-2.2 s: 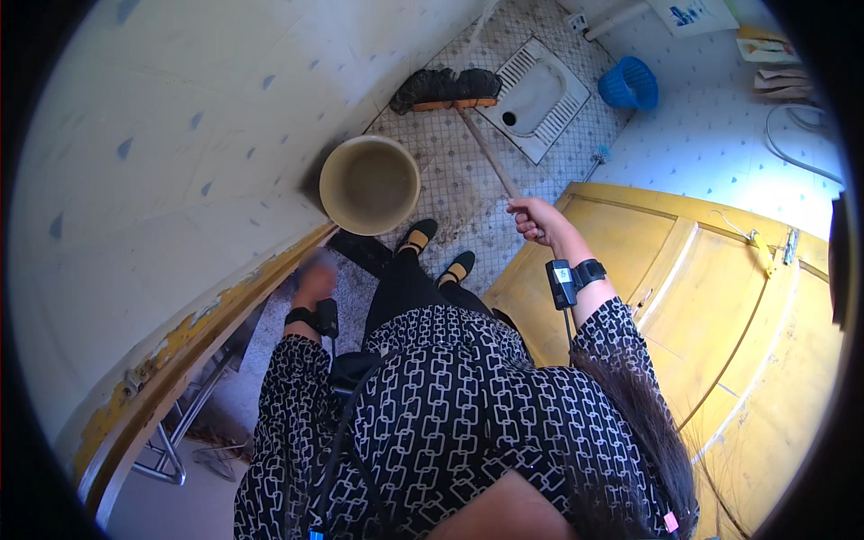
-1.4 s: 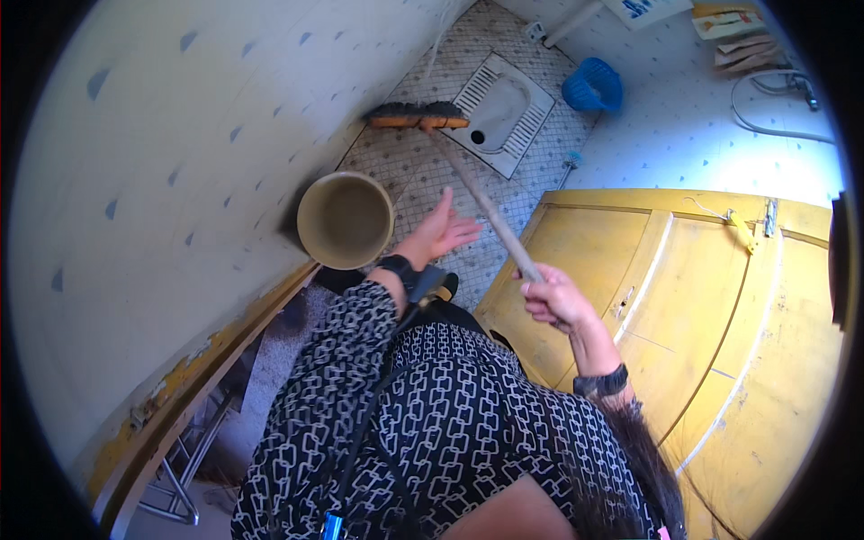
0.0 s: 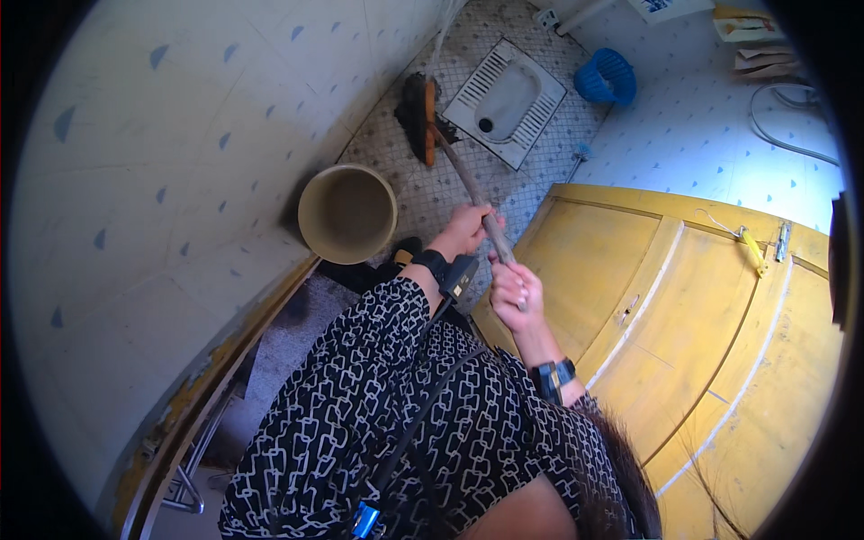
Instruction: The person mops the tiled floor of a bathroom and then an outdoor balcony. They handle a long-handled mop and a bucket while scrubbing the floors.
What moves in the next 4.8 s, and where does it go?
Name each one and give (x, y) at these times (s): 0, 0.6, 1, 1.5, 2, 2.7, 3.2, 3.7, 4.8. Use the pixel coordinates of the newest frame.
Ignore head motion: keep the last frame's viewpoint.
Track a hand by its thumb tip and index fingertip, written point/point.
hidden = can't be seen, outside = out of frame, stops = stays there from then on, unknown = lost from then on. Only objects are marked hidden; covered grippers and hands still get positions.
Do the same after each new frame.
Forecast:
wooden-handled mop: (451, 155) (474, 181) (493, 157) (442, 171) (474, 175) (470, 166) (480, 172) (500, 186) (505, 219)
left hand: (488, 204)/(493, 209) (341, 303)/(337, 308) (322, 400)/(328, 403) (333, 412)/(333, 409) (343, 390)/(342, 386) (352, 390)/(349, 386) (362, 396)/(357, 391) (334, 375)/(325, 367) (306, 309)/(310, 309)
right hand: (515, 265)/(499, 257) (509, 233)/(510, 238) (588, 181)/(590, 190) (485, 221)/(490, 225) (533, 244)/(536, 238) (520, 232)/(522, 228) (506, 226)/(512, 226) (528, 250)/(537, 253) (576, 300)/(590, 305)

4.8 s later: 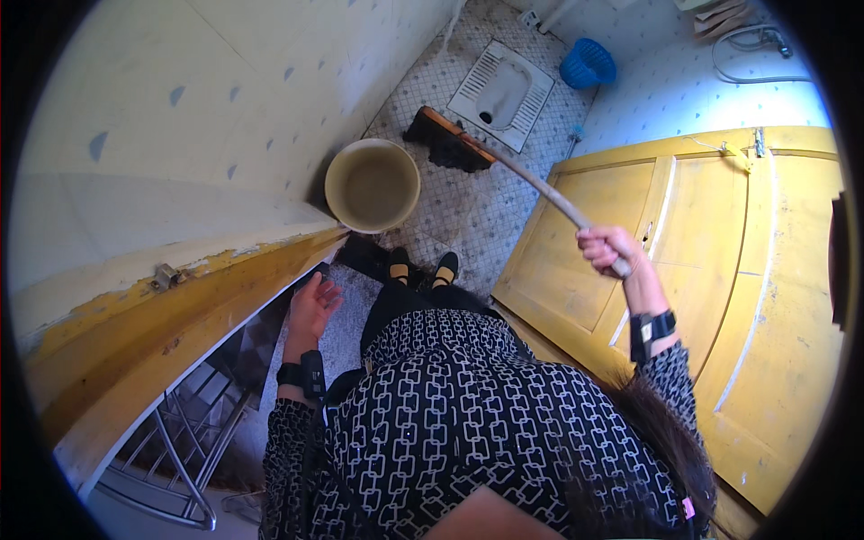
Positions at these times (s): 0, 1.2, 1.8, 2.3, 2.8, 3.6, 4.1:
wooden-handled mop: (505, 161) (471, 129) (490, 117) (499, 113) (505, 113) (545, 240) (558, 252)
left hand: (317, 276)/(321, 278) (230, 264)/(203, 316) (227, 263)/(201, 302) (235, 265)/(200, 305) (235, 267)/(203, 304) (209, 257)/(197, 306) (240, 260)/(238, 257)
right hand: (584, 232)/(599, 236) (498, 173)/(508, 178) (520, 134)/(525, 140) (517, 117)/(520, 126) (526, 136)/(528, 142) (603, 278)/(586, 276) (586, 288)/(574, 288)

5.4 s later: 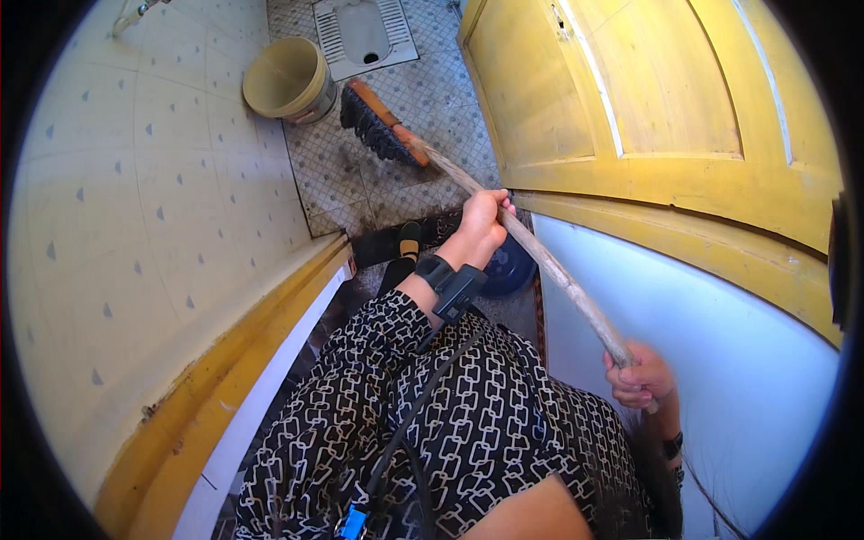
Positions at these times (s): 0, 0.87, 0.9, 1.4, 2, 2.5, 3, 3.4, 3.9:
wooden-handled mop: (459, 175) (489, 230) (491, 230) (477, 233) (478, 225) (455, 233) (462, 231) (456, 222) (452, 193)
left hand: (504, 189)/(502, 193) (510, 258)/(512, 262) (515, 261)/(517, 267) (486, 249)/(493, 263) (497, 242)/(494, 252) (476, 262)/(477, 276) (474, 258)/(474, 267) (462, 247)/(468, 264) (449, 215)/(456, 232)
right hand: (624, 375)/(613, 369) (535, 345)/(539, 345) (541, 350)/(544, 348) (502, 338)/(512, 328) (531, 361)/(537, 353) (530, 399)/(537, 388) (505, 376)/(511, 366) (482, 348)/(489, 342) (481, 307)/(487, 313)

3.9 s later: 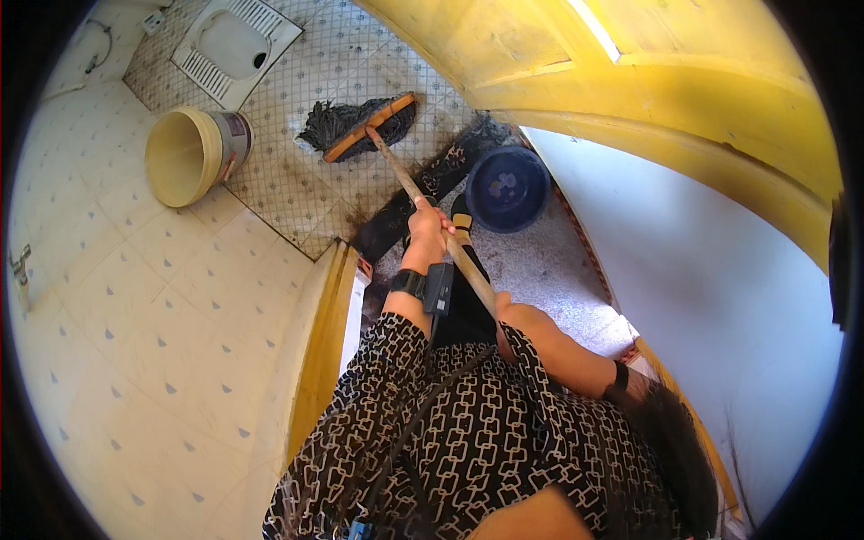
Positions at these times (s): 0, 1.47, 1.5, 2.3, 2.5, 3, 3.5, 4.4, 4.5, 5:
wooden-handled mop: (402, 175) (456, 199) (456, 197) (436, 154) (431, 162) (514, 221) (526, 277) (626, 332) (632, 339) (658, 358)
left hand: (419, 193)/(436, 209) (534, 245)/(536, 258) (529, 240)/(532, 254) (437, 179)/(449, 191) (442, 188)/(451, 198) (485, 202)/(493, 220) (469, 226)/(467, 236) (580, 276)/(578, 278) (591, 286)/(590, 286) (635, 315)/(635, 317)
right hand: (494, 319)/(507, 314) (611, 340)/(610, 327) (610, 337)/(608, 323) (533, 280)/(531, 257) (536, 298)/(531, 272) (620, 333)/(623, 335) (596, 375)/(601, 375) (658, 379)/(658, 376) (661, 383)/(661, 380) (663, 402)/(663, 399)

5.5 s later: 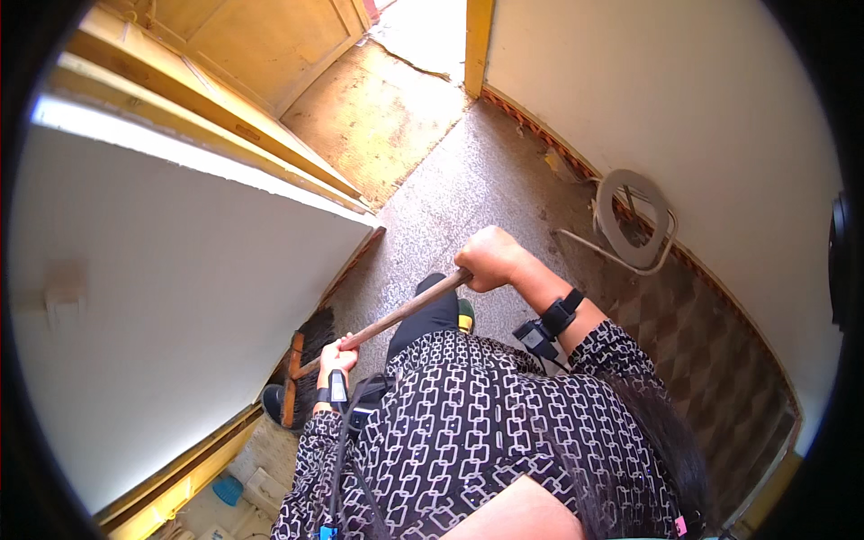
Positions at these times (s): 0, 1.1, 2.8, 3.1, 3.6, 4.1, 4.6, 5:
wooden-handled mop: (358, 339) (402, 164) (359, 75) (358, 56) (366, 19) outside outside outside
left hand: (336, 327)/(339, 324) (369, 229)/(372, 224) (358, 94)/(363, 91) (352, 89)/(354, 89) (339, 55)/(342, 56) outside outside outside
right hand: (476, 270)/(474, 261) (463, 58)/(457, 57) outside outside outside outside outside outside

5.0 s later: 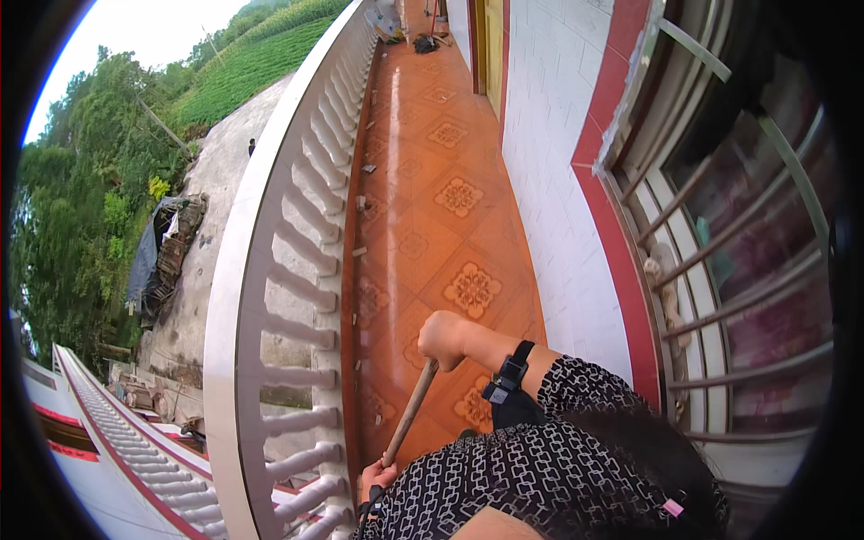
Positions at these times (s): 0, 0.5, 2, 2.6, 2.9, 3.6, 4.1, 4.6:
wooden-handled mop: (402, 428) (386, 247) (398, 56) (396, 36) (400, 30) (413, 7) (417, 4) (432, 6)
left hand: (393, 464)/(395, 459) (371, 303)/(373, 303) (389, 78)/(391, 81) (386, 53)/(387, 54) (390, 46)/(391, 46) (412, 16)/(412, 17) (423, 7)/(423, 7) (437, 10)/(436, 11)
right hand: (447, 360)/(445, 355) (424, 170)/(423, 168) (414, 34)/(413, 34) (410, 20)/(409, 20) (413, 15)/(413, 15) outside outside outside

